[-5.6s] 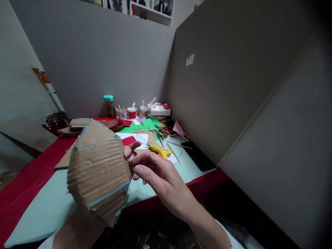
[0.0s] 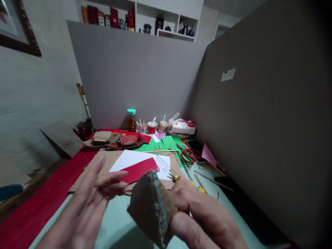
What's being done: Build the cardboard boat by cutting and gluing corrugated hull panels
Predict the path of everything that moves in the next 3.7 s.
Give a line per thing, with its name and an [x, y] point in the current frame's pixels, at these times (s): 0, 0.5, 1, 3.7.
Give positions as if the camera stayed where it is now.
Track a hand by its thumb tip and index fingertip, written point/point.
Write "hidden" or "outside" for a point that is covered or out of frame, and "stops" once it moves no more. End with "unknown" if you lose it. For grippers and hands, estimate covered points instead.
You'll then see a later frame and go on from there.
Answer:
cardboard boat hull with blue tape: [151, 207] [144, 185] [139, 172] [139, 172]
leaf-shaped corrugated cardboard panel: [101, 143] [101, 143] [101, 143] [104, 197]
small brown cardboard cabin: [102, 137] [102, 137] [102, 137] [99, 191]

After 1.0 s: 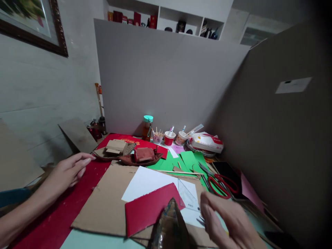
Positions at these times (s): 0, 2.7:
leaf-shaped corrugated cardboard panel: [116, 152] [112, 238]
small brown cardboard cabin: [115, 146] [106, 228]
left hand: [92, 155]/[94, 160] [97, 203]/[98, 199]
right hand: [196, 193]/[208, 219] [159, 241]/[155, 238]

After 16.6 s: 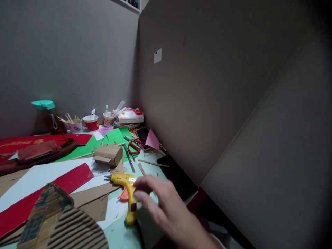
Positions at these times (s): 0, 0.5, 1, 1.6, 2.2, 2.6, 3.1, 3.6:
leaf-shaped corrugated cardboard panel: hidden hidden [47, 227] [55, 227] [59, 221] [59, 224] [54, 227] [55, 228]
red-handled scissors: [133, 146] [129, 141] [136, 137] [142, 140] [79, 223] [74, 224] [81, 224] [81, 226]
right hand: [130, 197]/[130, 193] [126, 154]/[129, 147] [130, 139]/[132, 137] [136, 150]/[144, 148] outside/[84, 216] outside/[84, 238] outside/[89, 242] outside/[95, 241]

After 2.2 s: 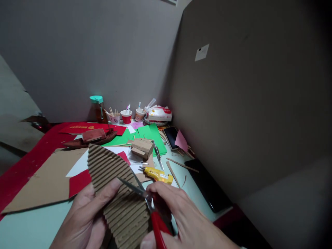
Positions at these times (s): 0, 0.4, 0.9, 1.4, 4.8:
red-handled scissors: [152, 209] [152, 209] [155, 211] [154, 212] [153, 227]
left hand: [127, 181]/[119, 168] [130, 190]/[118, 167] [132, 181]/[122, 170] [131, 180]/[123, 168] unknown
right hand: [146, 241]/[138, 199] [143, 235]/[140, 217] [145, 229]/[142, 221] [138, 234]/[144, 222] outside/[151, 228]

